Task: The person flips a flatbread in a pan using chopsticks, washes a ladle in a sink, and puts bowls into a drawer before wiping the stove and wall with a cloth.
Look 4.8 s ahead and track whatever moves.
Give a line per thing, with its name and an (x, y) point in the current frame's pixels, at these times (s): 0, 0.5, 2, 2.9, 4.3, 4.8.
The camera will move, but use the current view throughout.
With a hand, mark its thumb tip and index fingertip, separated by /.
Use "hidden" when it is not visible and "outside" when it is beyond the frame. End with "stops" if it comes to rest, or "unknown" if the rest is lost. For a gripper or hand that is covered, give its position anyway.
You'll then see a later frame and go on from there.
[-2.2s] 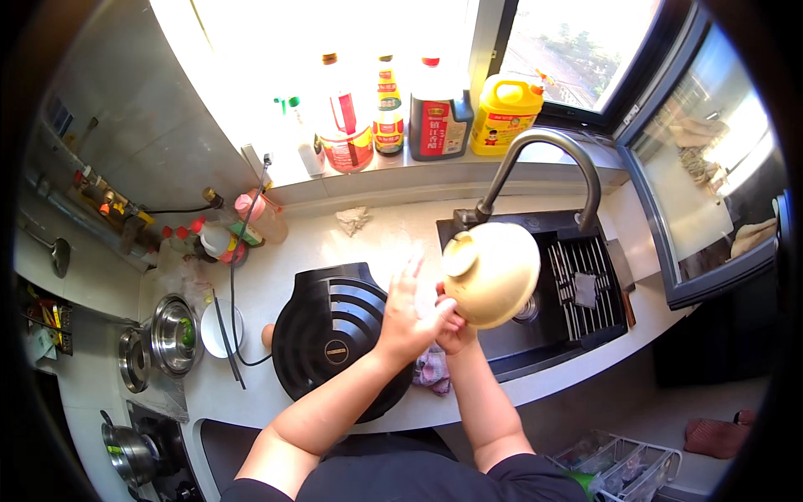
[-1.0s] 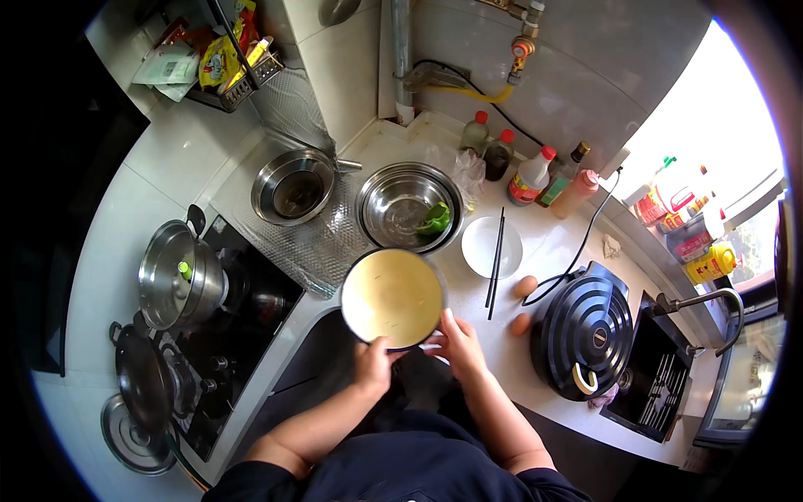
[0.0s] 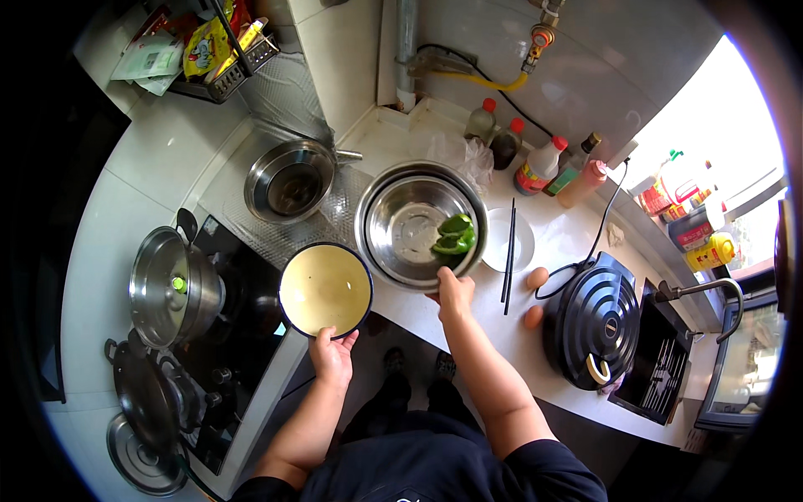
cream enamel bowl with dark rim: (325, 291) (373, 259) (399, 263) stops
stacked steel bowls with green pepper: (420, 227) (459, 291) (493, 433) (469, 333) (475, 319) (475, 319)
dark dish rack drawer: hidden hidden hidden hidden (460, 365) (412, 422)
left hand: (330, 325)/(331, 315) (384, 289)/(384, 277) (451, 433)/(451, 421) (426, 346)/(427, 339) (419, 347)/(431, 347) (382, 419)/(392, 420)
right hand: (441, 270)/(440, 274) (476, 343)/(473, 342) (489, 462)/(488, 459) (493, 364)/(488, 363) (500, 389)/(472, 370) (449, 440)/(433, 437)

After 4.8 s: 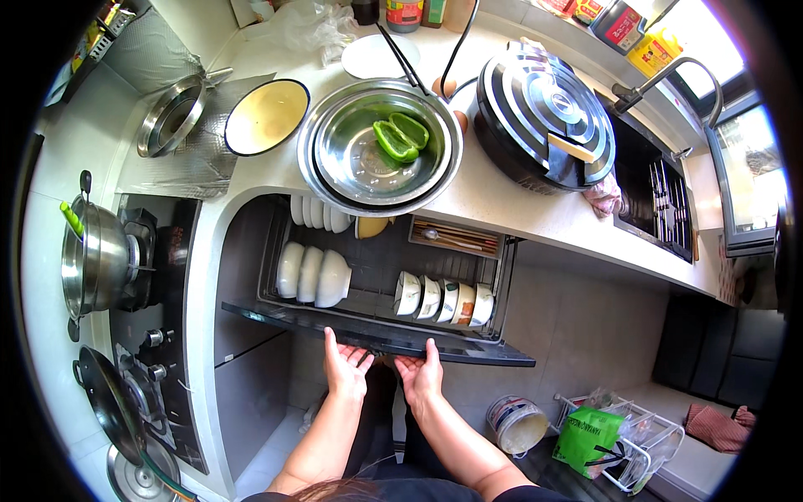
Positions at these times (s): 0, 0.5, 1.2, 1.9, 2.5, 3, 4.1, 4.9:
cream enamel bowl with dark rim: (267, 117) (267, 117) (267, 117) (267, 117) (267, 117) (267, 117) (267, 117) (297, 212)
stacked steel bowls with green pepper: (379, 147) (379, 147) (352, 201) (384, 289) (422, 260) (428, 257) stops
left hand: (327, 328)/(350, 334) (335, 334)/(316, 329) (307, 254)/(303, 256) (331, 313)/(321, 314) (378, 273)/(369, 274) (384, 274)/(377, 273) (315, 229)/(305, 221) (299, 266)/(295, 260)
right hand: (433, 339)/(412, 342) (421, 358)/(408, 374) (399, 244)/(406, 237) (415, 333)/(409, 334) (445, 294)/(440, 292) (452, 285)/(448, 289) (418, 322)/(419, 319) (396, 314)/(394, 316)

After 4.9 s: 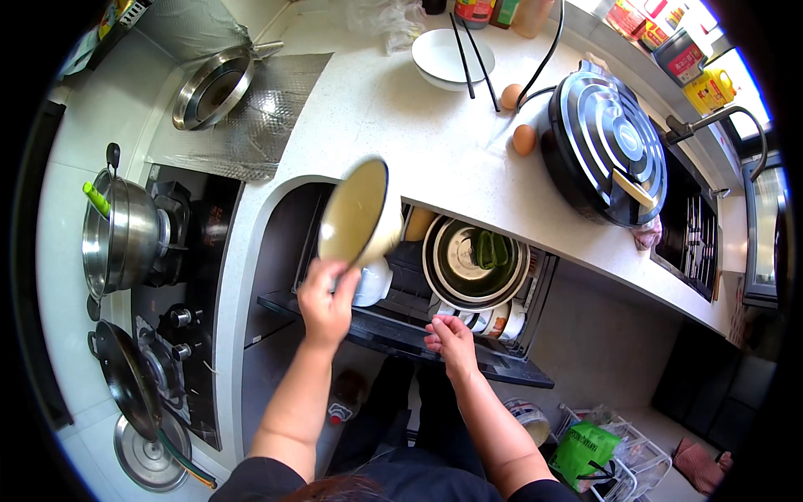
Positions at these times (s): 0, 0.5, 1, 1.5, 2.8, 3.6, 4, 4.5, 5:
cream enamel bowl with dark rim: (359, 216) (392, 285) (411, 284) (421, 292) hidden hidden hidden hidden hidden
dark dish rack drawer: (397, 334) (397, 334) (397, 334) (397, 334) (448, 256) (457, 237) hidden hidden hidden
pink cleaning cloth: (647, 235) (647, 235) (647, 235) (647, 235) (647, 235) (647, 235) (647, 235) (649, 220) (642, 125)
left hand: (353, 268)/(349, 261) (375, 297)/(378, 296) (401, 284)/(403, 285) (413, 301)/(405, 291) (412, 237)/(418, 237) (416, 189)/(428, 181) (414, 217)/(408, 227) (606, 295)/(606, 279) (646, 269)/(644, 259)
right hand: (437, 318)/(433, 318) (440, 320)/(431, 325) (440, 322)/(434, 326) (453, 326)/(449, 328) (481, 273)/(477, 265) (492, 241)/(495, 223) (528, 271)/(523, 263) (618, 236)/(637, 217) (620, 134)/(620, 119)

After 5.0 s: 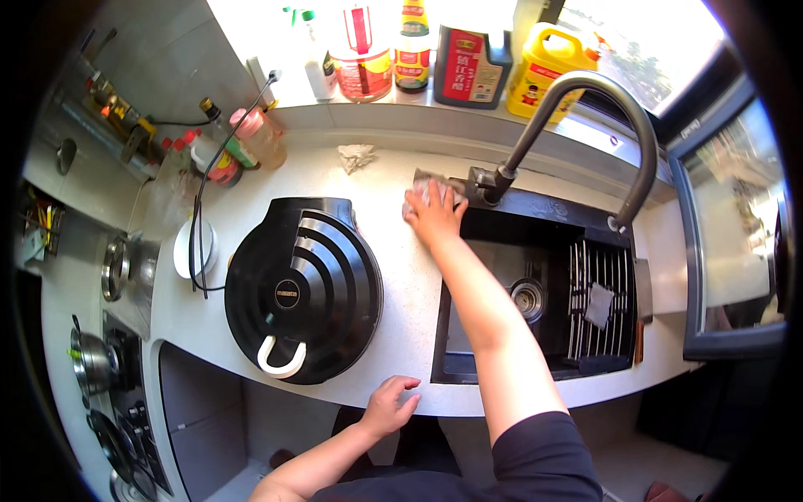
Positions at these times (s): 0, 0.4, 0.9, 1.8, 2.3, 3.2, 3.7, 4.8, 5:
pink cleaning cloth: (434, 195) (401, 230) (331, 379) (130, 371) (133, 407) (146, 435) (146, 444) (154, 465) (144, 450)
left hand: (416, 397)/(415, 385) (411, 406)/(410, 396) (302, 439)/(299, 431) (180, 456)/(182, 454) (187, 462)/(189, 460) (179, 459)/(182, 457) (176, 461)/(178, 458) (183, 474)/(185, 471) (190, 482)/(194, 478)
right hand: (407, 219)/(407, 198) (399, 267)/(387, 252) (334, 395)/(324, 387) (141, 378)/(133, 372) (144, 409)/(136, 408) (154, 433)/(147, 432) (154, 441)/(145, 439) (158, 463)/(151, 459) (152, 450)/(145, 447)

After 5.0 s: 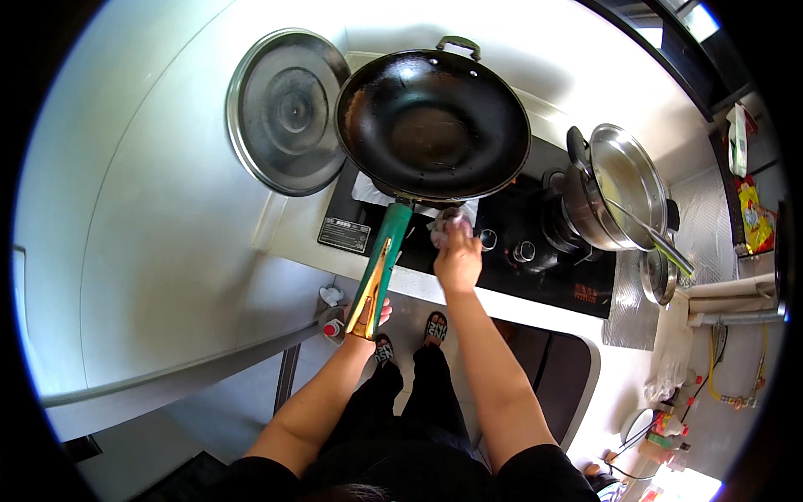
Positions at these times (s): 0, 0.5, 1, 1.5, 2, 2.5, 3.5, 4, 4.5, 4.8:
pink cleaning cloth: (449, 227) (386, 233) (343, 215) (431, 247) stops
steel wok lid: (290, 112) (290, 112) (290, 112) (290, 112) (294, 96) (337, 46) (438, 118) (440, 123) (441, 293) (541, 409)
black wok with green handle: (433, 127) (433, 127) (433, 127) (433, 127) (433, 127) (433, 127) (433, 127) (436, 141) (431, 299) (529, 409)
left hand: (376, 295)/(378, 294) (362, 288)/(376, 292) (351, 285)/(369, 290) (281, 219)/(293, 222) (300, 180)/(308, 178) (315, 166)/(318, 166) (384, 179)/(362, 200) (404, 262)/(399, 263) (327, 450)/(330, 431) outside/(384, 493)
right hand: (446, 243)/(449, 223) (401, 247)/(392, 230) (367, 223)/(341, 208) (453, 261)/(452, 240) (276, 161)/(293, 129) (352, 140)/(369, 123) (448, 196)/(446, 224) (390, 217)/(380, 234) (325, 415)/(319, 410) (397, 476)/(383, 469)

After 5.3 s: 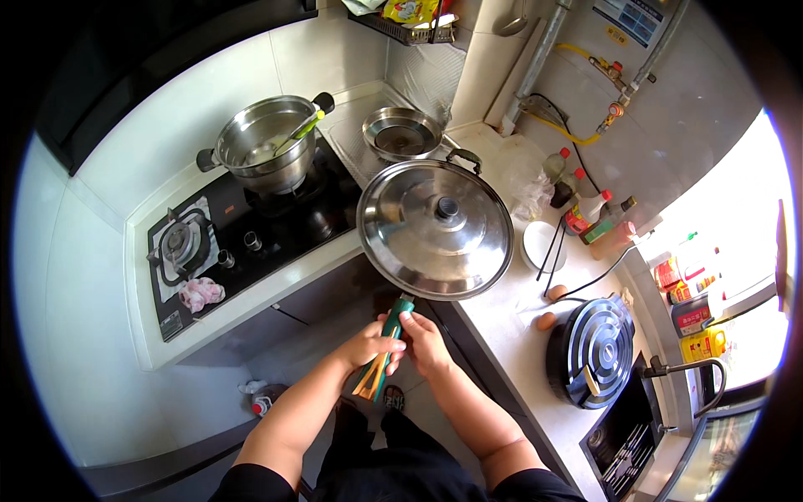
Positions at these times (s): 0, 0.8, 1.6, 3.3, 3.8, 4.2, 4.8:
pink cleaning cloth: (201, 294) (201, 294) (195, 297) (217, 314) (193, 330) (180, 323) (174, 328)
steel wok lid: (435, 228) (448, 201) stops
black wok with green handle: (435, 238) (447, 210) (438, 216) stops
left hand: (401, 346)/(401, 346) (443, 290)/(436, 287) (214, 340)/(218, 340) (219, 344)/(235, 335) (215, 350)/(227, 339) (209, 353)/(219, 342) (199, 357)/(206, 344)
right hand: (402, 315)/(388, 317) (444, 268)/(432, 273) (211, 306)/(195, 292) (231, 330)/(223, 317) (211, 335)/(201, 327) (201, 333)/(187, 321) (189, 351)/(176, 338)

